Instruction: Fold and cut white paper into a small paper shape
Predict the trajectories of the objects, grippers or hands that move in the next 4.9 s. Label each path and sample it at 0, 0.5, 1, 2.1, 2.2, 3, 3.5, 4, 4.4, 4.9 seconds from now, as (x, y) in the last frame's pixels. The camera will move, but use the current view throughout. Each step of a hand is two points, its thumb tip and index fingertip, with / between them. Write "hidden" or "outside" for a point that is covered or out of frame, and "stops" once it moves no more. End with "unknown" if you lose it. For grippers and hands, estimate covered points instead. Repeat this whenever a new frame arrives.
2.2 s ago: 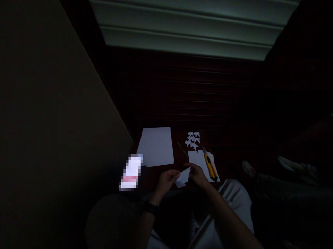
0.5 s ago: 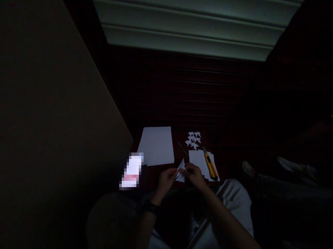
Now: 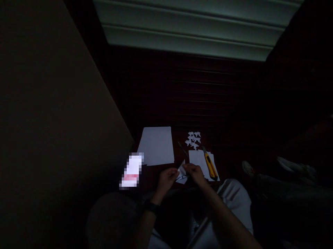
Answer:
right hand: (186, 166)/(185, 173) (186, 169)/(184, 172) (182, 171)/(181, 170) (186, 168)/(183, 167) (184, 171)/(183, 167) (183, 172)/(182, 169) (183, 173)/(184, 169) (183, 170)/(184, 168) (184, 170)/(184, 168) (183, 170)/(184, 172)

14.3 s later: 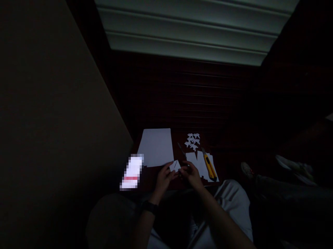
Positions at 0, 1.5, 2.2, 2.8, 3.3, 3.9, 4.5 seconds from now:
small folded white paper: (175, 167) (177, 169) (177, 169) (177, 173) (179, 171) (178, 168) (182, 177)
left hand: (175, 171)/(173, 162) (172, 169)/(172, 165) (173, 169)/(173, 165) (175, 169)/(175, 166) (177, 169)/(178, 167) (175, 168)/(177, 165) (180, 171)/(181, 169)
right hand: (183, 171)/(184, 163) (184, 169)/(183, 165) (183, 168)/(184, 166) (182, 171)/(182, 166) (183, 169)/(182, 168) (189, 161)/(183, 162) (187, 175)/(184, 173)

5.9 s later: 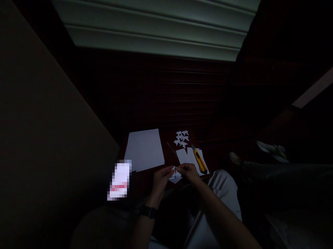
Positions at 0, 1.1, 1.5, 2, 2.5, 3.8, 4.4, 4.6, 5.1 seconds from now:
small folded white paper: (175, 176) (175, 173) (175, 174) (174, 176) (174, 180) (171, 177) (169, 178) (170, 179) (170, 182)
left hand: (175, 171)/(173, 166) (177, 172)/(176, 165) (176, 173)/(175, 166) (173, 170)/(173, 166) (172, 169)/(172, 174) (168, 173)/(169, 169) (168, 170)/(168, 174) stops
right hand: (178, 169)/(178, 169) (178, 166)/(177, 166) (178, 168)/(177, 167) (177, 169)/(177, 167) (177, 169)/(176, 167) (171, 172)/(170, 171) (171, 175)/(171, 171) stops

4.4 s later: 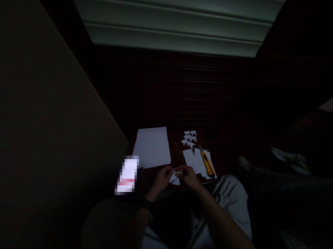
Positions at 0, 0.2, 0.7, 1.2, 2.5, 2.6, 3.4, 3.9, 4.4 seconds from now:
left hand: (174, 170)/(174, 174) (174, 171)/(174, 174) (174, 172)/(175, 175) (178, 177)/(178, 174) (175, 172)/(175, 176) (175, 172)/(175, 176) (175, 172)/(175, 176) (172, 169)/(172, 174) (170, 167)/(171, 170)
right hand: (177, 174)/(176, 170) (175, 175)/(176, 170) (175, 174)/(176, 171) (178, 171)/(177, 169) (175, 180)/(174, 170) (175, 181)/(174, 170) (175, 181)/(174, 170) (177, 172)/(176, 165) (177, 177)/(174, 169)

